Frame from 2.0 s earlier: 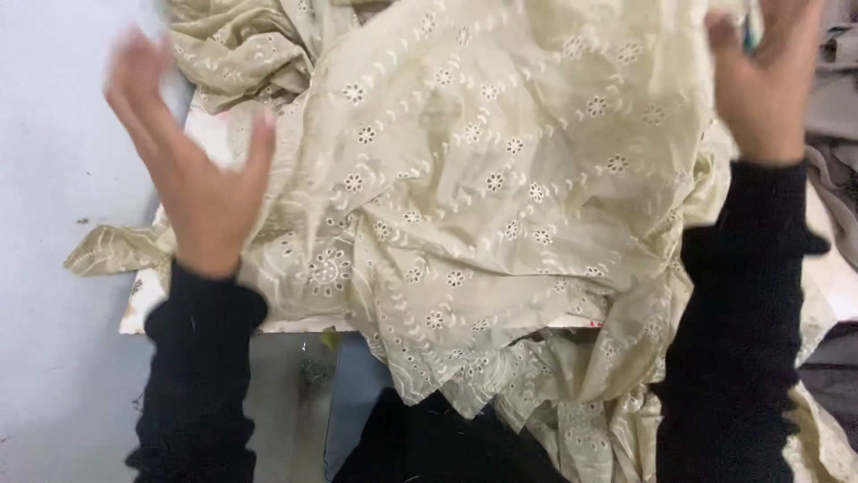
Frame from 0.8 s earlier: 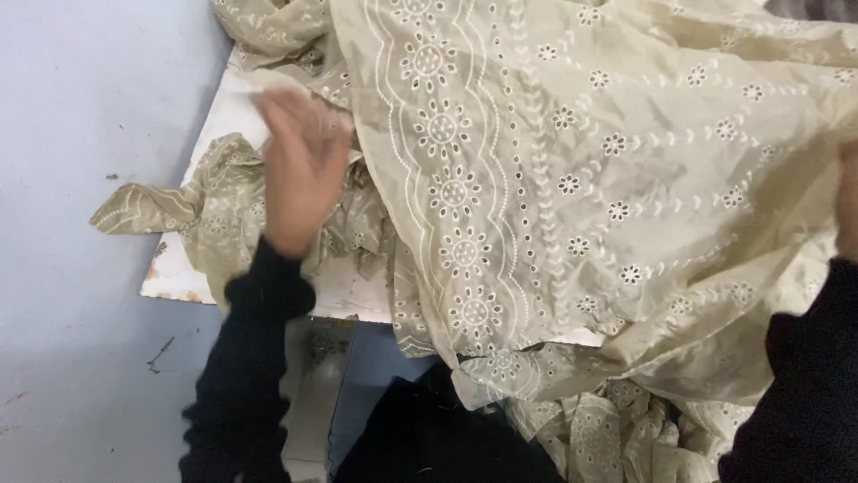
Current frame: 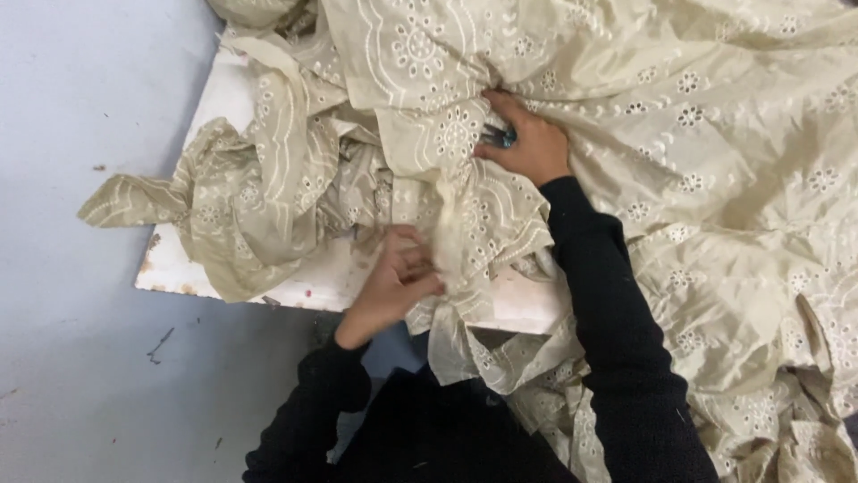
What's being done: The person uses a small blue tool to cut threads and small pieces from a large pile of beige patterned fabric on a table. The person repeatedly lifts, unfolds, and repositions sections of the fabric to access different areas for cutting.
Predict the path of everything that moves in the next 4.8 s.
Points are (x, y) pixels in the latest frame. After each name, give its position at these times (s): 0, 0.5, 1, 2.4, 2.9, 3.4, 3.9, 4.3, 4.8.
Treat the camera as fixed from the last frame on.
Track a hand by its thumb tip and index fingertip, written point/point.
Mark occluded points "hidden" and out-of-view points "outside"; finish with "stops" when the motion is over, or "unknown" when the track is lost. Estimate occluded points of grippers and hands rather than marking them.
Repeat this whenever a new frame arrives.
small blue thread snips: (499, 136) (520, 156) (485, 342) (719, 136) (668, 148) (685, 214) (564, 302) (534, 312) (485, 322)
beige embroidered garment: (617, 161) (607, 179) (583, 177) (627, 154) (615, 143) (607, 145) (606, 158) (607, 160) (615, 166)
left hand: (440, 281)/(423, 242) (451, 308)/(457, 317) (454, 333)/(459, 301) (317, 77)/(282, 33) (431, 222)/(434, 201) (436, 248)/(428, 224) (453, 283)/(458, 241) (451, 302)/(456, 245) (449, 284)/(458, 249)
right hand: (471, 151)/(484, 93) (493, 158)/(515, 118) (459, 347)/(470, 324) (692, 122)/(709, 119) (656, 148)/(670, 140) (654, 206)/(692, 182) (534, 302)/(543, 276) (499, 310)/(525, 298) (476, 322)/(493, 312)

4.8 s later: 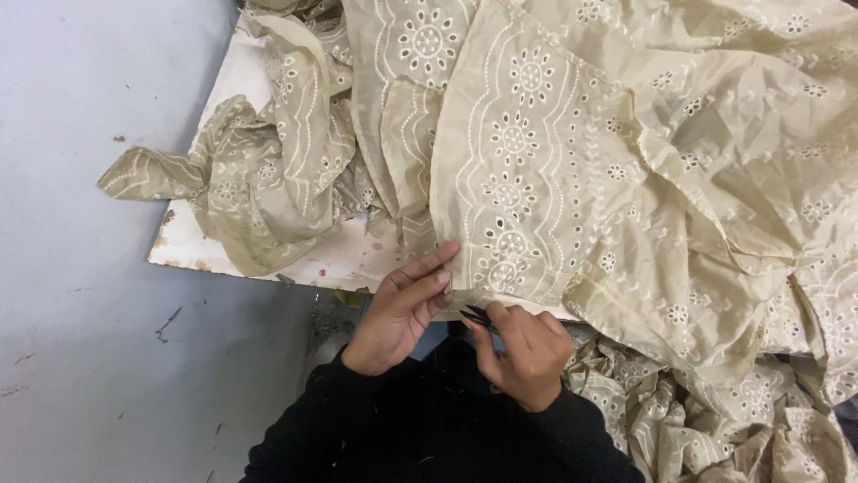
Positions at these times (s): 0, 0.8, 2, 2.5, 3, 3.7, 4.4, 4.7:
small blue thread snips: (480, 318) (474, 311) (537, 343) (710, 290) (624, 478) (698, 327) (654, 348) (638, 336)
beige embroidered garment: (610, 168) (608, 169) (533, 113) (551, 112) (539, 208) (510, 205) (523, 210) (509, 207)
left hand: (445, 280)/(454, 246) (456, 291)/(473, 262) (75, 22)/(91, 5) (430, 211)/(425, 144) (363, 355)/(405, 309) (504, 263)/(487, 249) (380, 203)/(401, 220) (387, 217)/(403, 224)
right hand: (471, 318)/(488, 309) (466, 315)/(485, 298) (518, 332)/(544, 323) (680, 261)/(755, 243) outside/(555, 480) (663, 310)/(692, 276) (616, 341)/(622, 321) (605, 335)/(614, 316)

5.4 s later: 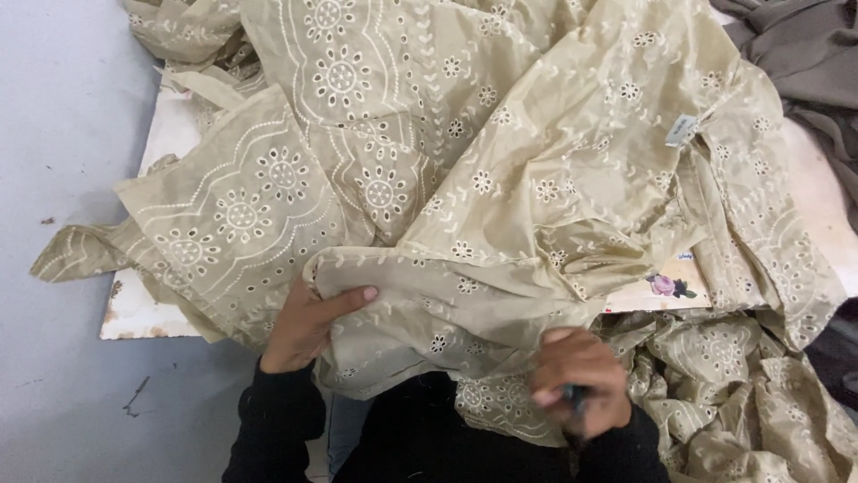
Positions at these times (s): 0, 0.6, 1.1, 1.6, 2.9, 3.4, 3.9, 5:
small blue thread snips: (575, 400) hidden hidden hidden hidden hidden (845, 141) (457, 209)
beige embroidered garment: (449, 215) (566, 198) (667, 308) (827, 482) hidden hidden hidden hidden
beige embroidered garment: hidden hidden (686, 200) (686, 200) (666, 5) (579, 99) (453, 198) (461, 211)
left hand: (373, 295)/(359, 252) (380, 285)/(349, 243) (486, 321)/(484, 271) (450, 309)/(454, 262) (591, 78)/outside outside (270, 295)/(308, 259) (393, 116)/(359, 85)
right hand: (541, 387)/(538, 400) (759, 337)/(759, 299) unknown

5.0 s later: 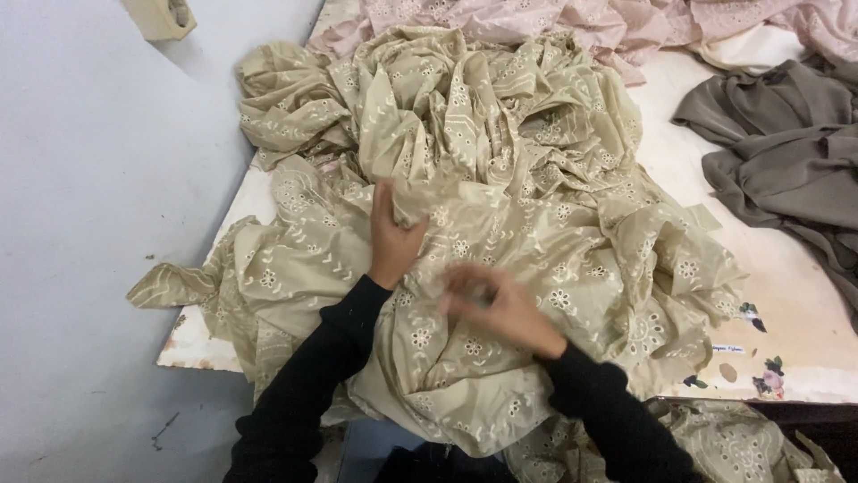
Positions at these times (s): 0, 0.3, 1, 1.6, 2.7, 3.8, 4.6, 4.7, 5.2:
small blue thread snips: (480, 293) (521, 230) (519, 215) (509, 256) (462, 254) (467, 245) (493, 257) (495, 257) (554, 226)
beige embroidered garment: (483, 295) (479, 308) (468, 308) (472, 302) (462, 314) (468, 318) (467, 310) (468, 311) (480, 302)
left hand: (431, 212)/(407, 187) (458, 310)/(436, 288) (456, 225)/(444, 209) (460, 211)/(456, 222) (464, 243)/(459, 236) (462, 249)/(458, 242) (453, 255)/(450, 258) (456, 256)/(450, 257) (394, 224)/(347, 196)
right hand: (447, 315)/(445, 294) (475, 240)/(486, 224) (490, 205)/(496, 197) (480, 251)/(485, 236) (471, 264)/(471, 258) (475, 253)/(475, 245) (473, 266)/(484, 249) (473, 264)/(485, 249) (546, 215)/(567, 202)

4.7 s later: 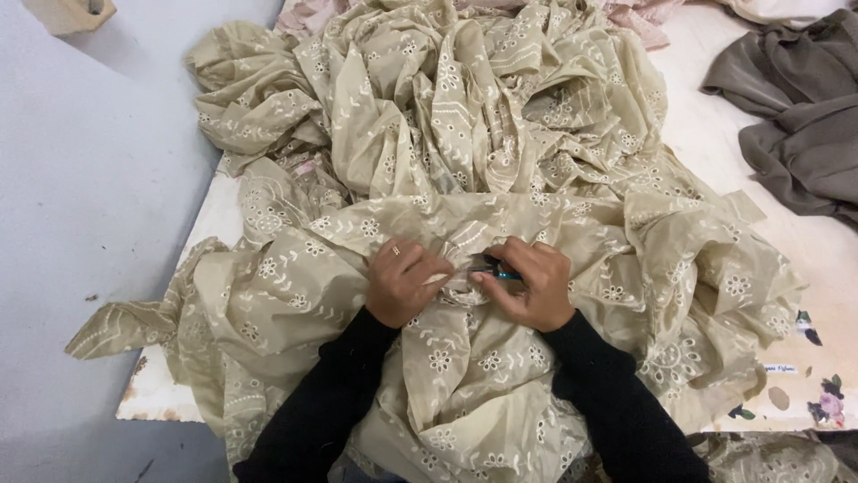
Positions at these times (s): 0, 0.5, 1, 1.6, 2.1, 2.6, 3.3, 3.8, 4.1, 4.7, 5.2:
small blue thread snips: (497, 267) (563, 226) (626, 215) (625, 215) (627, 215) (800, 142) (610, 269) (503, 247) (457, 342) (579, 275) (602, 275)
beige embroidered garment: (469, 329) (482, 322) (486, 303) (490, 307) (490, 307) (505, 262) (391, 243) (395, 233) (399, 242) (384, 245) (382, 247)
left hand: (454, 267)/(448, 267) (382, 238)/(324, 213) (485, 328)/(481, 296) (486, 321)/(482, 295) (484, 329)/(485, 296) (353, 116)/(345, 140) (259, 130)/(249, 70) (516, 159)/(494, 163) (496, 139)/(501, 96) (537, 343)/(527, 281) (469, 252)/(490, 248)
right hand: (473, 277)/(486, 258) (553, 214)/(578, 199) (620, 219)/(650, 218) (619, 225)/(650, 218) (620, 226)/(650, 217) (764, 142)/(793, 129) (571, 269)/(550, 265) (475, 246)/(472, 233) (438, 344)/(426, 339) (534, 266)/(538, 262) (565, 264)/(559, 269)

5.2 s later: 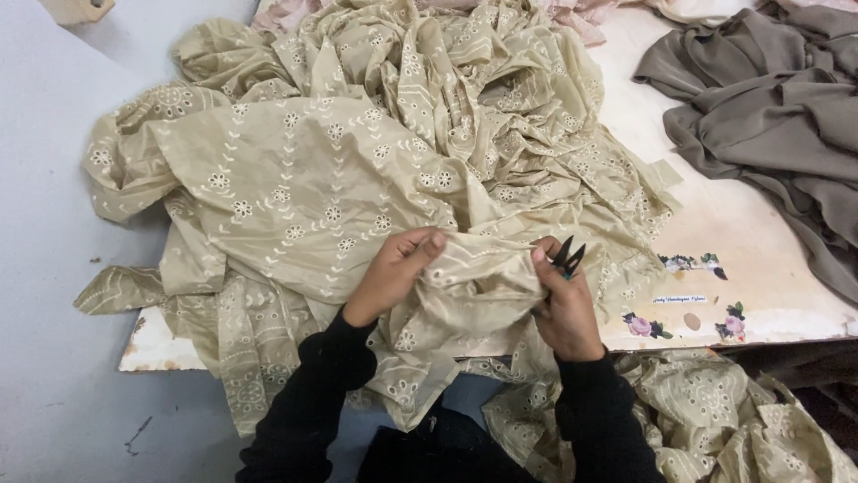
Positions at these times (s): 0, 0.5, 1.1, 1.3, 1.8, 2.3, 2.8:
small blue thread snips: (566, 260) (567, 279) (510, 291) (507, 292) (505, 299) (540, 342) (542, 314)
left hand: (440, 243)/(460, 239) (451, 274)/(454, 263) (490, 304)/(457, 286) (491, 305)/(458, 287) (487, 310)/(458, 287) (491, 322)/(467, 292) (477, 314)/(458, 308)
right hand: (531, 251)/(526, 257) (524, 268)/(521, 277) (513, 294)/(515, 282) (509, 297)/(512, 284) (505, 303)/(508, 287) (520, 323)/(510, 322) (508, 318)/(528, 282)

